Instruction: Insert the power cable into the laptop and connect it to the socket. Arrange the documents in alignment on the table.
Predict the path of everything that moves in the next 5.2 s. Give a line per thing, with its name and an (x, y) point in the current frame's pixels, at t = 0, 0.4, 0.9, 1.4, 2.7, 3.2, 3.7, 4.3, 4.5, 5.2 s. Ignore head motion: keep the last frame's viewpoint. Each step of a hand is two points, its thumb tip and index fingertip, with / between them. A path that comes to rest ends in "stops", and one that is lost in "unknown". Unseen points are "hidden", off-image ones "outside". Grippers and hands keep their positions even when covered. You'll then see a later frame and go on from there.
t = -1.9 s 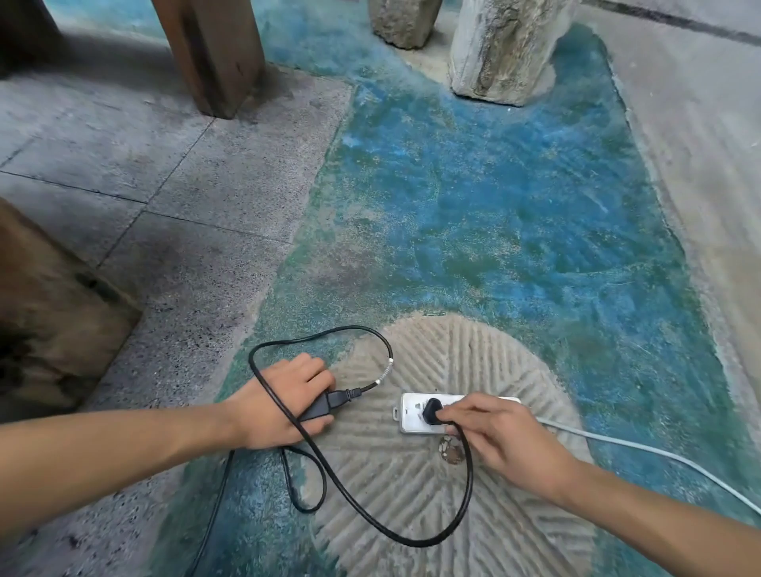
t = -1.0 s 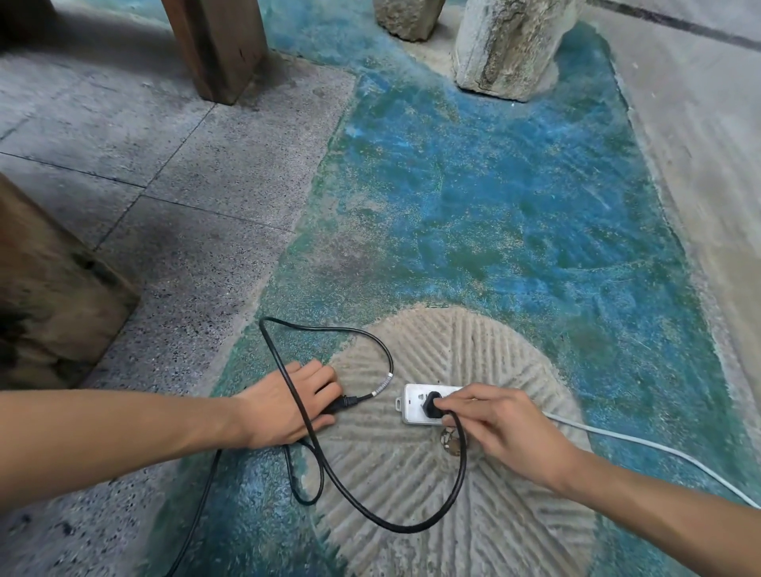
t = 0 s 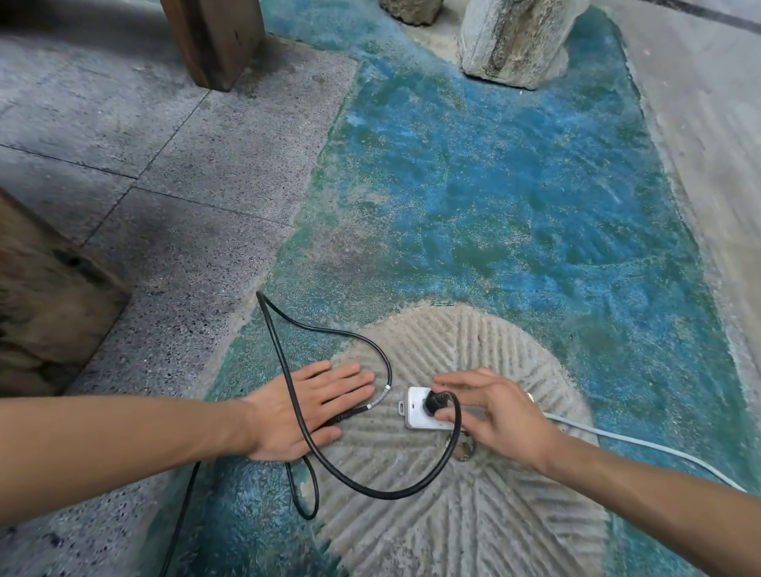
left hand: (346, 426)/(373, 381) (348, 423)/(375, 377) (348, 424)/(375, 376) (346, 422)/(374, 376) (271, 519)/(291, 399) unknown
right hand: (440, 413)/(429, 392) (440, 416)/(430, 390) (439, 418)/(430, 390) (436, 419)/(430, 400) (507, 489)/(486, 344) unknown

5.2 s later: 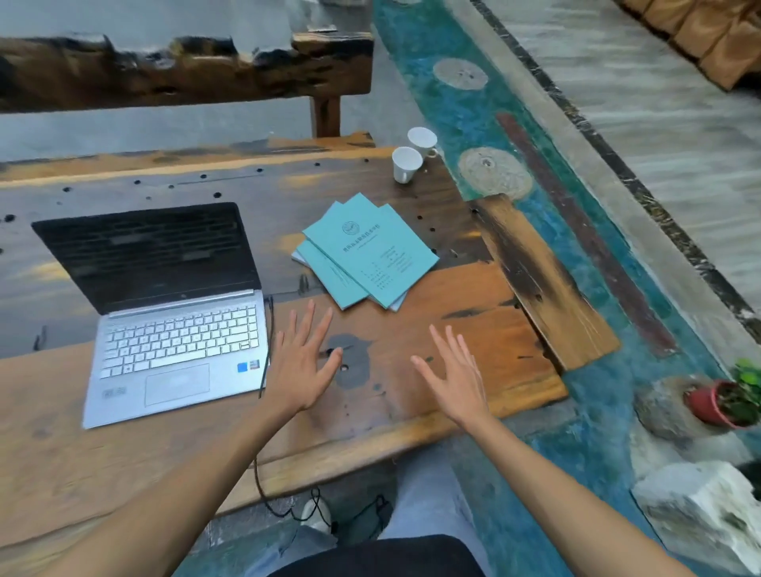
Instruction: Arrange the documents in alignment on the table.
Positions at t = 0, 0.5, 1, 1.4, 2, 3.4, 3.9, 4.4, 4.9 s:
teal booklet: (373, 247) (373, 247) (371, 249) (372, 250) (387, 238) (374, 260) (377, 260) (390, 253) (380, 254)
teal booklet: (333, 277) (333, 277) (333, 277) (333, 277) (333, 277) (366, 224) (371, 220) (381, 203) (313, 252)
left hand: (339, 348)/(327, 309) (365, 271)/(344, 252) (354, 261)/(330, 253) (349, 255)/(336, 249) (363, 233)/(360, 198) (349, 232)/(339, 225) (356, 229)/(352, 233) (379, 223)/(380, 229) (356, 272)/(353, 269)
right hand: (416, 358)/(433, 324) (424, 256)/(431, 245) (410, 239)/(414, 233) (409, 238)/(415, 234) (424, 261)/(419, 262) (408, 278)/(412, 278) (408, 278)/(413, 277) (421, 257)/(408, 267) (400, 224)/(397, 233)

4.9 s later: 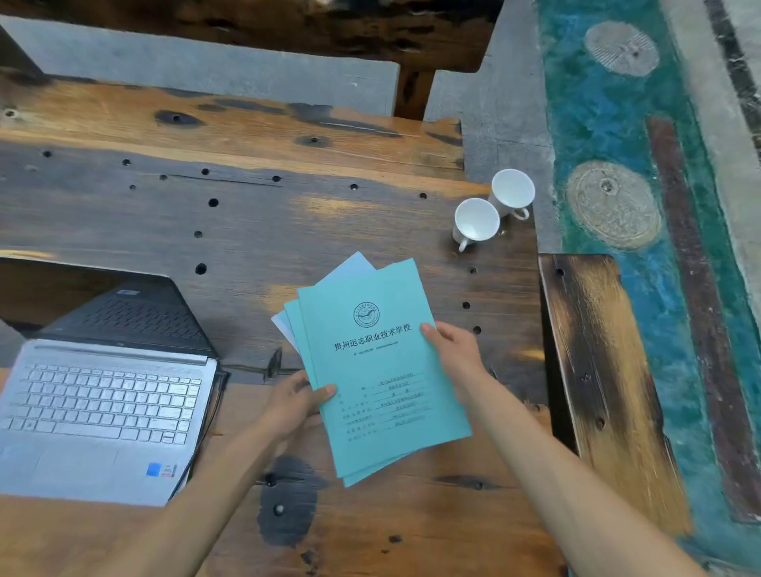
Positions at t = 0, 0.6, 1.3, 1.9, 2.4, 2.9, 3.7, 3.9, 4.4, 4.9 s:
teal booklet: (380, 366) (371, 357) (383, 353) (388, 417) (346, 509) (338, 502) (334, 513) (338, 505) stops
teal booklet: (297, 327) (285, 333) (299, 315) (391, 429) (330, 569) (320, 562) outside (314, 572) (317, 565) (316, 559)
light blue booklet: (347, 270) (339, 241) (319, 257) hidden hidden hidden hidden hidden hidden hidden
left hand: (333, 392)/(334, 380) (324, 372)/(314, 374) (341, 351)/(331, 335) (316, 466)/(317, 419) outside/(248, 523) outside/(242, 556) outside/(235, 556) outside/(238, 553) outside/(238, 541) outside/(245, 531)
right hand: (423, 331)/(415, 341) (406, 311)/(403, 310) (411, 321)/(416, 314) (445, 450)/(448, 413) outside/(401, 565) outside/(394, 535) outside/(400, 554) (397, 576)/(401, 546) (401, 569)/(391, 557) (395, 566)/(392, 545)

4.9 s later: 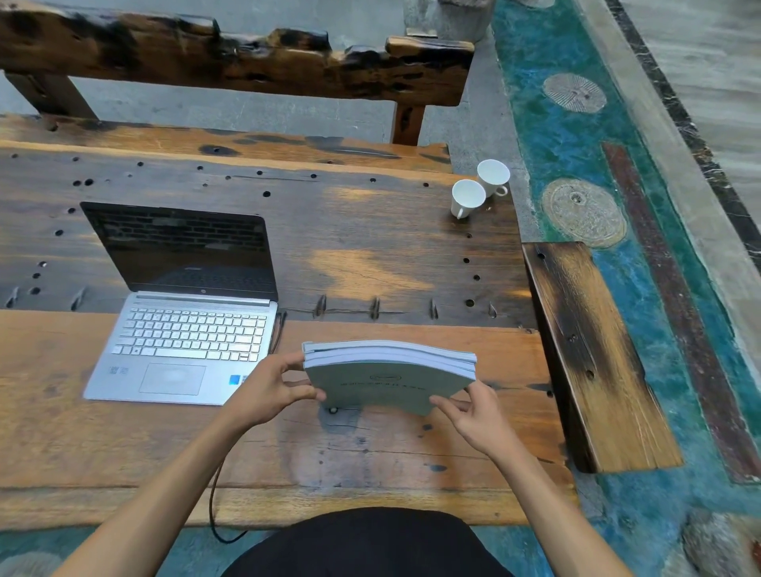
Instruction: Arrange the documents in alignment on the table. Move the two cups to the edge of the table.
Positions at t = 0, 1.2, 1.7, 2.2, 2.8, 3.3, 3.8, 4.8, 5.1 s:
teal booklet: (384, 384) (373, 360) (369, 370) (368, 369) (368, 365) stops
white cup with handle: (467, 198) (467, 198) (467, 198) (467, 198) (467, 198) (467, 198) (468, 197) (462, 227) (456, 262)
white cup with handle: (492, 176) (492, 176) (492, 176) (492, 176) (492, 176) (492, 176) (493, 176) (518, 218) (521, 261)
left hand: (327, 394)/(332, 360) (328, 349)/(323, 345) (326, 359)/(323, 356) (324, 359)/(328, 352) (341, 328)/(332, 309) (455, 217)/(439, 201) (462, 213)/(462, 215) (459, 246)/(466, 251) (450, 284)/(458, 292)
right hand: (434, 398)/(432, 373) (424, 362)/(424, 354) (414, 365)/(412, 360) (413, 365)/(412, 365) (423, 347)/(425, 355) (509, 215)/(517, 216) (505, 190)/(501, 193) (521, 241)/(514, 240) (526, 286)/(517, 283)

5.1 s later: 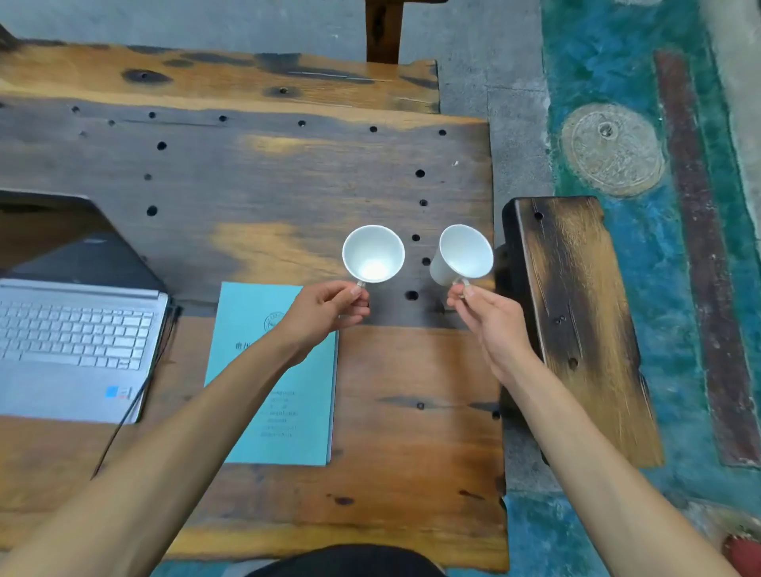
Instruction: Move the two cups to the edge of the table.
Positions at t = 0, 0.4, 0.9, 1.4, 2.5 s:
white cup with handle: (373, 255) (376, 367) (413, 490) (429, 535) (413, 530)
white cup with handle: (463, 255) (486, 370) (526, 516) (522, 566) (492, 546)
left hand: (357, 289)/(367, 300) (362, 413)/(375, 420) (402, 550)/(411, 544) outside outside/(417, 571)
right hand: (467, 290)/(455, 286) (488, 405)/(478, 401) (528, 555)/(512, 538) outside outside/(481, 568)

